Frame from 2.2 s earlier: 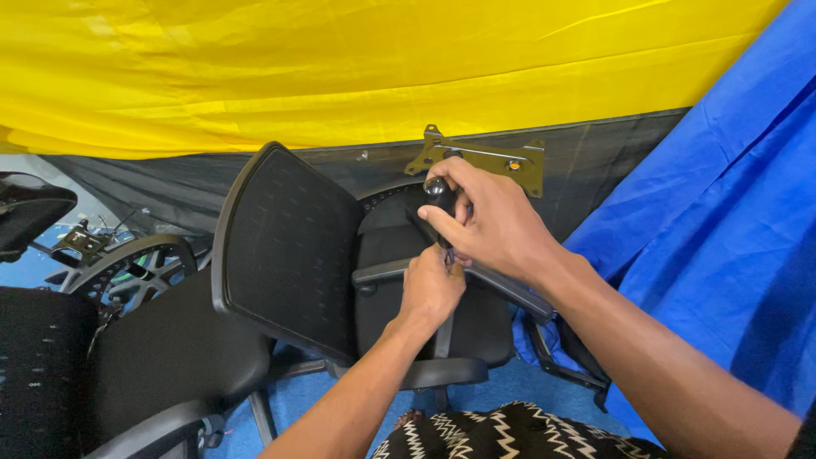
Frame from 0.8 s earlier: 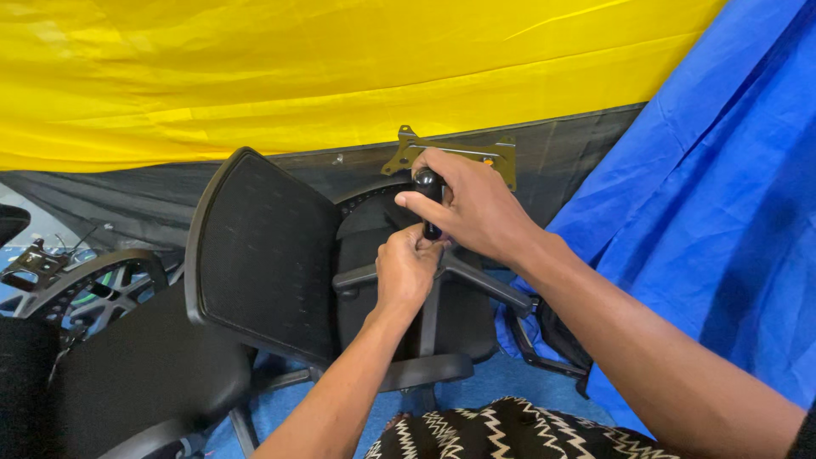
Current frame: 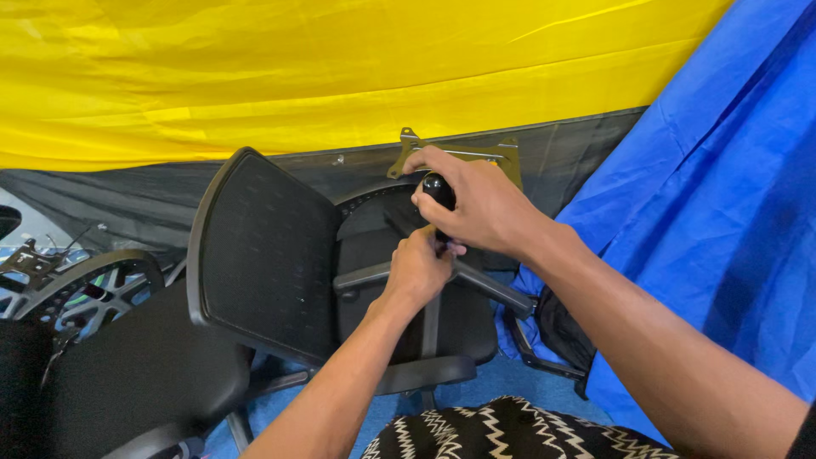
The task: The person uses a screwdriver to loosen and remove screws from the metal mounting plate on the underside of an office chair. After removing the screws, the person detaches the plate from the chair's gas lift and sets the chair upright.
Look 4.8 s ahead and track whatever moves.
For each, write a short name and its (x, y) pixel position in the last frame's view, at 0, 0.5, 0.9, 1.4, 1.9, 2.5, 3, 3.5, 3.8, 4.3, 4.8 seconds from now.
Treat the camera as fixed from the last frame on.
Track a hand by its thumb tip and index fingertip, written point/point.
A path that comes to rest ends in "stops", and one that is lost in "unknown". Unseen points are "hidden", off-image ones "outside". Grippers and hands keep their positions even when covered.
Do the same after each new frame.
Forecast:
black-handled screwdriver: (439, 212) (438, 214) (440, 201) (426, 208) (444, 213) (436, 204) (432, 209) (436, 208) (443, 203) (457, 211) (449, 213)
left hand: (449, 250)/(453, 239) (446, 245)/(448, 227) (447, 242)/(441, 229) (441, 247)/(434, 238) (450, 245)/(450, 227) (444, 237)/(447, 224) (447, 239)/(451, 231) (453, 237)/(444, 224) (447, 233)/(445, 211) (460, 255)/(453, 250) (455, 265)/(458, 260)
right hand: (419, 202)/(415, 173) (406, 211)/(407, 193) (413, 198)/(432, 187) (408, 205)/(408, 176) (426, 209)/(411, 193) (422, 203)/(417, 175) (417, 211)/(404, 183) (412, 209)/(410, 173) (422, 196)/(423, 178) (432, 204)/(434, 176) (430, 209)/(431, 185)

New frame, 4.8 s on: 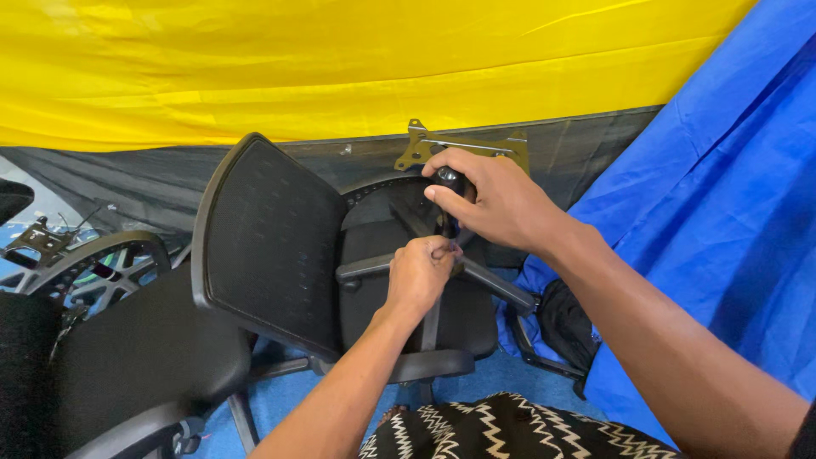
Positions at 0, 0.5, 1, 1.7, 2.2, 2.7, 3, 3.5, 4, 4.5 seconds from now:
black-handled screwdriver: (447, 204) (446, 202) (457, 209) (449, 216) (451, 224) (467, 220) (464, 215) (459, 210) (460, 206) (460, 216)
left hand: (453, 256)/(455, 252) (452, 255)/(456, 251) (466, 260)/(469, 256) (459, 273)/(462, 272) (459, 274)/(463, 270) (460, 269)/(466, 267) (460, 264)/(468, 262) (455, 263)/(461, 266) (456, 254)/(464, 254) (460, 261)/(465, 259)
right hand: (431, 197)/(431, 174) (424, 199)/(455, 170) (410, 194)/(437, 180) (399, 201)/(433, 170) (393, 199)/(426, 182) (415, 198)/(451, 181) (417, 194)/(452, 175) (411, 188)/(447, 173) (405, 185)/(450, 168) (409, 195)/(443, 176)

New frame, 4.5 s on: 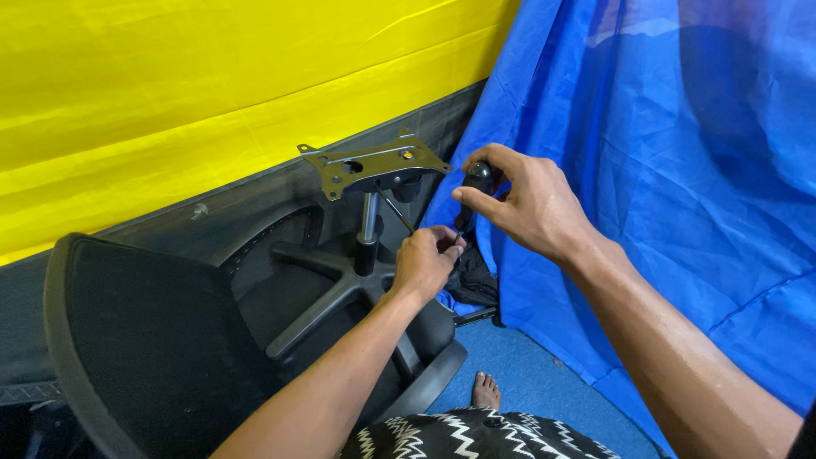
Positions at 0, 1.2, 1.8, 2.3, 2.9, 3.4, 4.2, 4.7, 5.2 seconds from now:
black-handled screwdriver: (469, 204) (456, 225) (459, 211) (445, 167) (447, 149) (439, 162) (442, 146) (446, 139) (432, 148)
metal chair mounting plate with lever: (375, 162) (375, 162) (379, 169) (388, 164) (377, 155) (376, 159) (376, 156) (382, 156) (397, 161)
left hand: (459, 247)/(459, 244) (430, 261)/(426, 254) (343, 193)/(345, 198) (362, 199)/(348, 208) (368, 183)/(356, 160) (375, 181)/(360, 169) (397, 199)/(372, 175) (356, 176)/(338, 171) (393, 190)/(369, 183)
right hand: (457, 197)/(471, 170) (449, 229)/(457, 208) (453, 222)/(458, 190) (446, 168)/(451, 146) (455, 151)/(475, 153) (444, 167)/(468, 162) (446, 149)/(467, 140) (442, 142)/(461, 128) (425, 152)/(443, 130)

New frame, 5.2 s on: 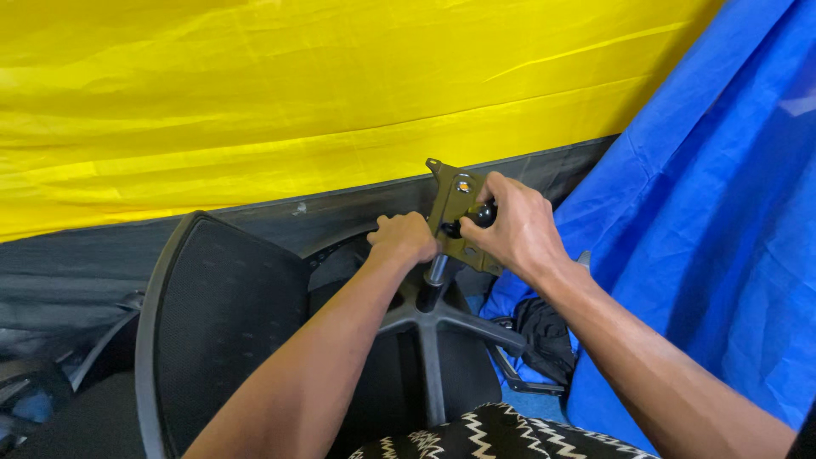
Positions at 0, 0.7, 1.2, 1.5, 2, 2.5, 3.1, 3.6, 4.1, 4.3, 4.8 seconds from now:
black-handled screwdriver: (474, 219) (471, 213) (468, 206) (460, 207) (460, 207) (457, 209) (467, 205) (474, 202) (464, 202) (473, 197) (470, 207)
left hand: (436, 247)/(418, 233) (450, 233)/(448, 202) (472, 221)/(462, 198) (463, 214)/(460, 199) (467, 219)/(460, 204) (461, 219)/(451, 177) (475, 215)/(466, 176) (477, 216)/(479, 197) (475, 210)/(474, 187) (475, 213)/(456, 185) (476, 219)/(486, 200)
right hand: (465, 222)/(491, 203) (464, 219)/(476, 192) (456, 211)/(465, 195) (462, 209)/(456, 180) (452, 202)/(455, 184) (448, 207)/(450, 191) (457, 208)/(454, 188) (467, 202)/(460, 175) (455, 194)/(456, 173) (457, 188)/(483, 177) (461, 189)/(488, 184)

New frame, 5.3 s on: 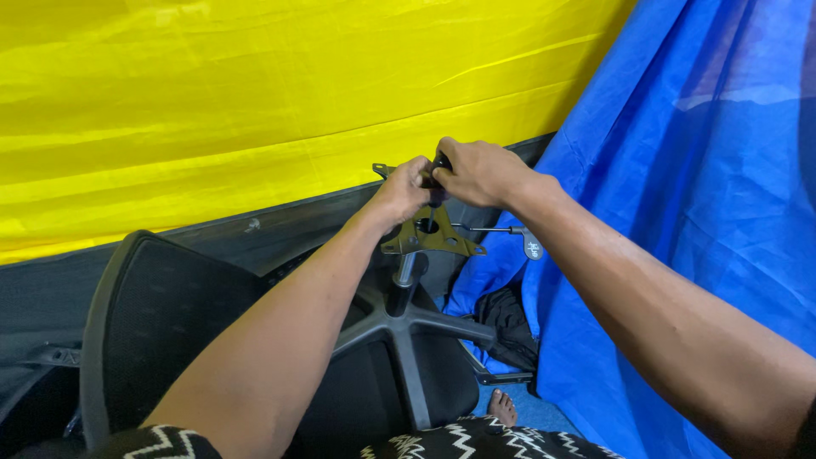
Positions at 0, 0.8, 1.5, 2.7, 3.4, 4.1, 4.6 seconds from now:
black-handled screwdriver: (437, 186) (437, 182) (444, 189) (434, 180) (433, 177) (433, 170) (435, 187)
left hand: (448, 194)/(446, 175) (455, 192)/(438, 172) (449, 200)/(438, 183) (441, 191)/(425, 179) (452, 190)/(422, 171) (447, 179)/(426, 159) (433, 190)/(433, 171)
right hand: (436, 173)/(454, 161) (429, 159)/(467, 169) (439, 176)/(468, 166) (422, 173)/(455, 161) (419, 150)/(448, 159) (422, 143)/(456, 157) (427, 157)/(453, 168)

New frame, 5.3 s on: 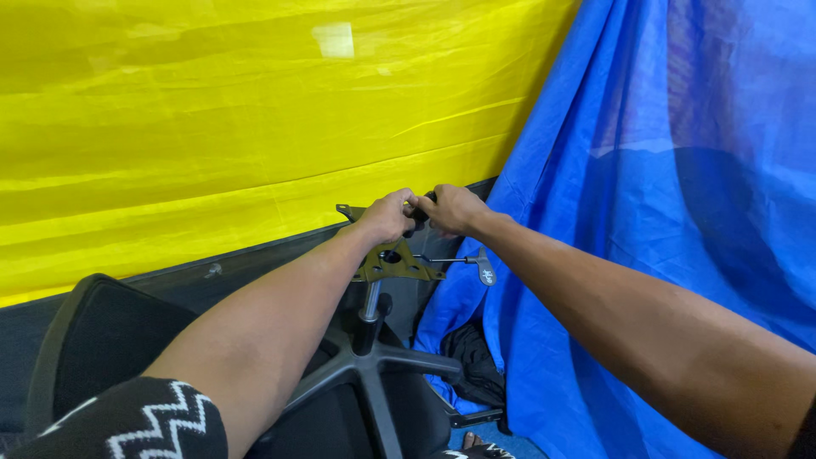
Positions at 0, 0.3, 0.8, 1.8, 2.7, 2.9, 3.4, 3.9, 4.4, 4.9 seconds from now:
black-handled screwdriver: (420, 213) (418, 206) (415, 205) (408, 199) (411, 201) (414, 208) (411, 200) (415, 206) stops
left hand: (412, 226)/(414, 207) (414, 220)/(412, 201) (424, 219)/(405, 199) (407, 204)/(402, 195) (427, 212)/(403, 190) (425, 211)/(411, 194) (426, 210)/(417, 197) (426, 222)/(409, 204) (427, 221)/(405, 201) (418, 219)/(416, 216)
right hand: (410, 197)/(431, 219) (425, 206)/(429, 189) (406, 190)/(442, 201) (412, 183)/(412, 170) (400, 179)/(423, 173) (410, 189)/(413, 167) (407, 189)/(433, 190) (408, 191)/(430, 193) (410, 186)/(439, 195) (410, 188)/(415, 180)

